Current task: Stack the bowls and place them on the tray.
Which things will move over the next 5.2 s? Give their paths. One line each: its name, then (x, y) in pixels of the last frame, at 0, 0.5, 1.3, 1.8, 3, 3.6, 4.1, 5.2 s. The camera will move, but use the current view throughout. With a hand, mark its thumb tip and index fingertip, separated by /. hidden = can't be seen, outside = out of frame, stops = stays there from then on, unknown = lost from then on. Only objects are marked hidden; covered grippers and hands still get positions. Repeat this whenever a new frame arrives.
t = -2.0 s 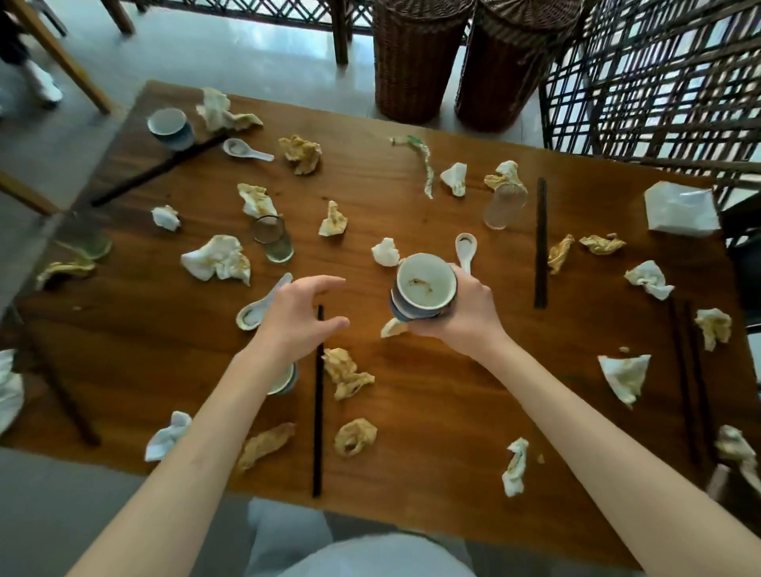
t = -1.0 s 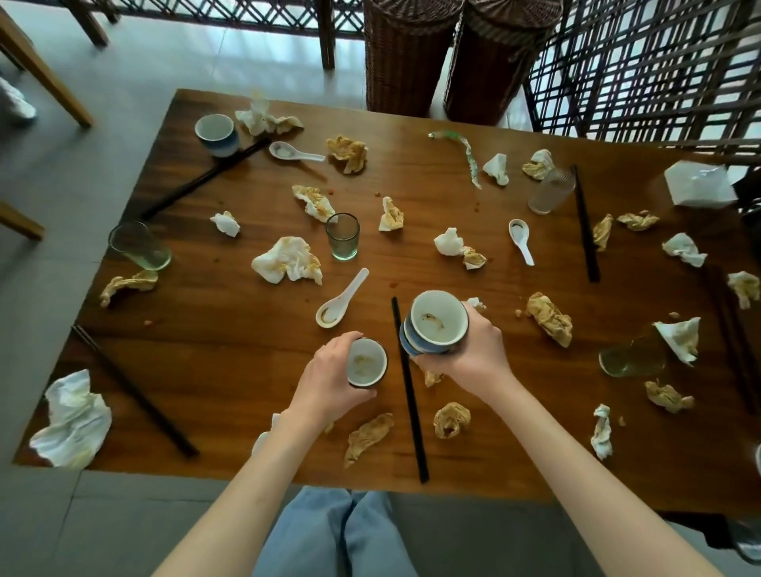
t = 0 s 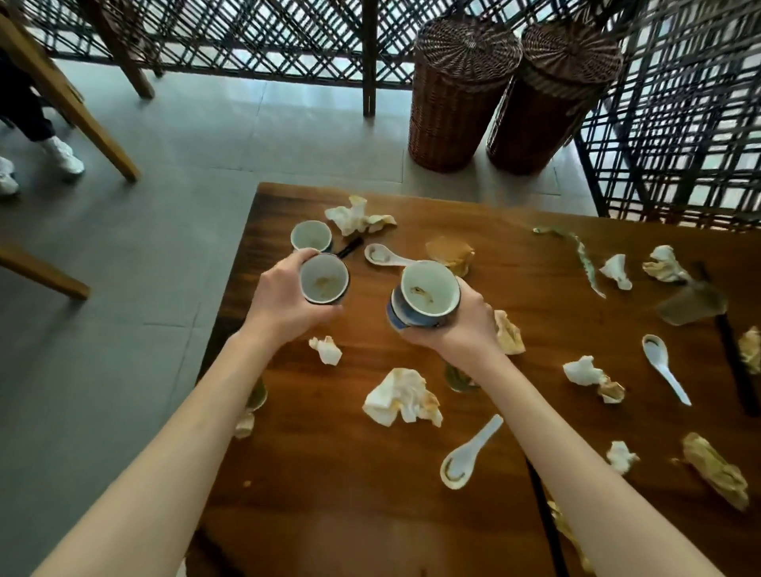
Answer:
stack of blue and white teacups: (426, 295) (394, 266) (399, 265) (402, 269) (700, 537) outside outside outside
blue and white teacup with dark rim: (323, 278) (305, 228) (307, 222) (307, 226) (478, 410) outside outside outside
blue and white teacup: (312, 238) (312, 238) (312, 243) (309, 244) (467, 428) outside outside outside
left hand: (347, 308)/(319, 248) (330, 250)/(300, 206) (329, 245)/(295, 197) (332, 253)/(296, 222) (501, 467)/(473, 388) outside outside outside
right hand: (396, 332)/(422, 276) (374, 302)/(394, 257) (377, 299)/(399, 256) (382, 305)/(402, 258) (613, 542)/(655, 471) outside outside outside

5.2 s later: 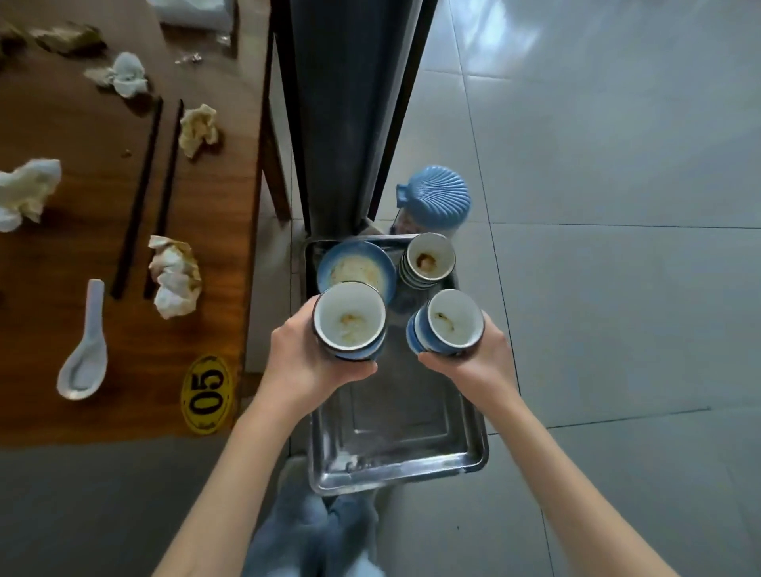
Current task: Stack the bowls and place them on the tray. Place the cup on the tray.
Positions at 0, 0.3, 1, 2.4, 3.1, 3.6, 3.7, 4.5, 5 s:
stack of blue and white teacups: (449, 324) (410, 326) (384, 330) stops
blue and white teacup with dark rim: (350, 318) (344, 327) (341, 331) (344, 335) (344, 335) (344, 335) (344, 335) hidden hidden
blue and white teacup: (358, 351) (351, 350) (344, 351) hidden hidden (291, 377) (291, 377) hidden hidden
left hand: (375, 369)/(354, 303) (365, 362)/(347, 317) (355, 356)/(331, 322) (351, 361)/(321, 308) (345, 345)/(291, 259) outside outside outside outside
right hand: (417, 355)/(446, 312) (387, 355)/(408, 320) (370, 352)/(384, 326) (374, 364)/(400, 312) (372, 355)/(390, 264) (70, 364)/(47, 164) outside outside outside

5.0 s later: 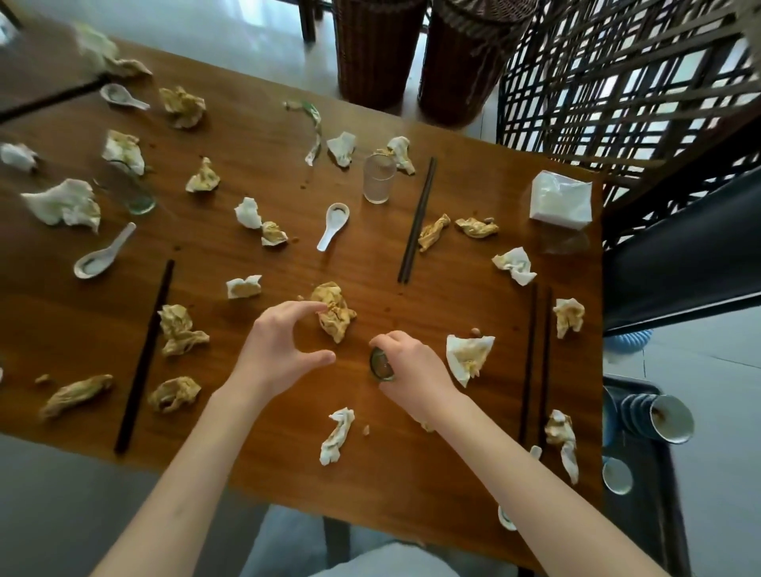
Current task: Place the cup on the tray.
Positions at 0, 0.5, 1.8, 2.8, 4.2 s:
small greenish drinking glass: (382, 362) (399, 273) (407, 239) (580, 481) (704, 478)
clear colorless cup: (378, 178) (378, 178) (354, 180) (504, 432) (680, 461)
left hand: (336, 352)/(324, 299) (355, 233)/(342, 184) (366, 203)/(356, 158) (522, 465)/(520, 411) (687, 478)/(672, 444)
right hand: (382, 378)/(367, 335) (383, 283)/(392, 242) (390, 247)/(404, 210) (561, 506)/(582, 448) (711, 488)/(705, 461)

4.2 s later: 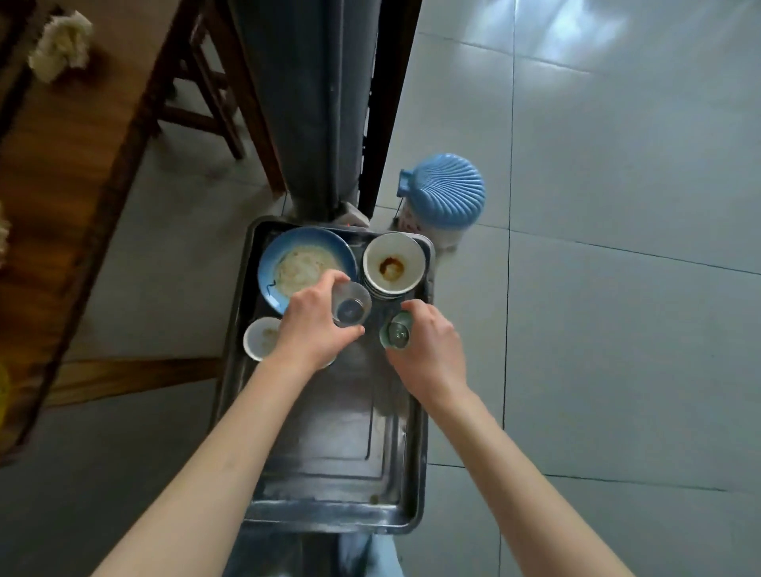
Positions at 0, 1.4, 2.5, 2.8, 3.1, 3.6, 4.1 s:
small greenish drinking glass: (397, 330) (394, 318) (361, 430) hidden hidden hidden hidden
clear colorless cup: (350, 305) (368, 315) (317, 426) hidden hidden hidden hidden
left hand: (364, 329)/(348, 284) (369, 334)/(357, 299) (223, 482)/(172, 339) outside unknown
right hand: (394, 339)/(400, 305) (387, 330)/(399, 309) (315, 473)/(373, 332) outside/(77, 569) unknown

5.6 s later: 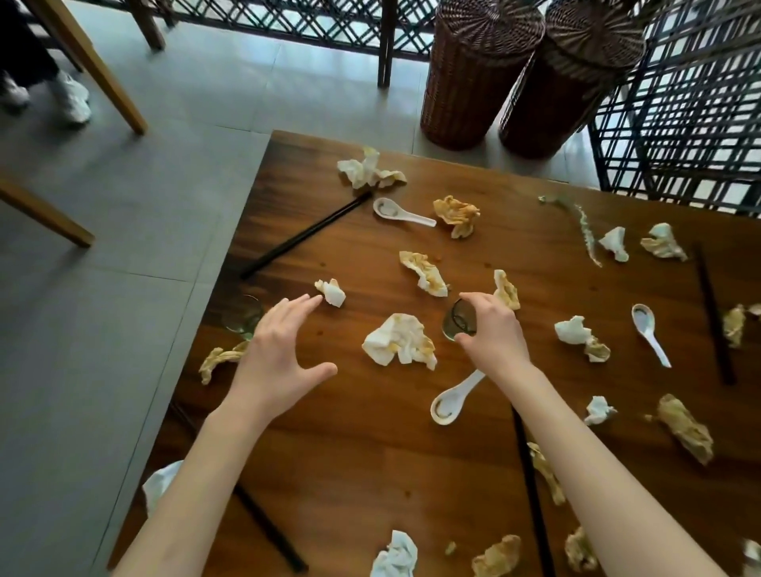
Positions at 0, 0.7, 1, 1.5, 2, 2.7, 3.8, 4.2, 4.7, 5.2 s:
small greenish drinking glass: (460, 319) (415, 308) (384, 313) (441, 349) outside outside outside outside outside outside
small greenish drinking glass: (244, 316) (253, 318) (254, 316) (299, 335) (600, 507) outside outside outside outside outside
left hand: (339, 359)/(319, 290) (279, 334)/(246, 278) (269, 330)/(246, 287) (322, 363)/(301, 308) outside/(629, 489) outside outside outside outside outside
right hand: (456, 333)/(464, 289) (409, 322)/(412, 277) (373, 325)/(380, 279) (424, 363)/(441, 313) outside outside outside outside outside outside

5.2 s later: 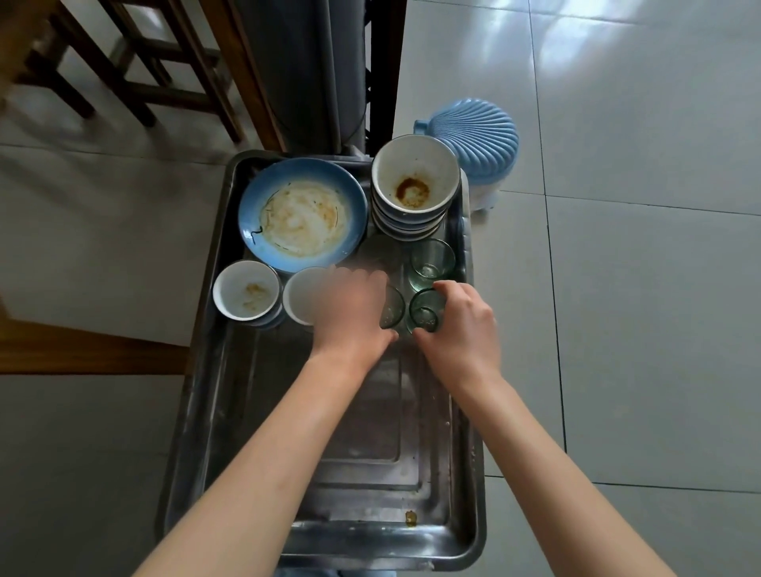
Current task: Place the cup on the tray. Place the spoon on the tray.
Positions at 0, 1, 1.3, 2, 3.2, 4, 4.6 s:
small greenish drinking glass: (427, 310) (393, 317) (393, 317) (393, 317) (393, 317) hidden hidden
left hand: (397, 329)/(379, 276) (190, 403)/(144, 172) unknown
right hand: (422, 327)/(433, 288) (282, 405)/(357, 207) unknown

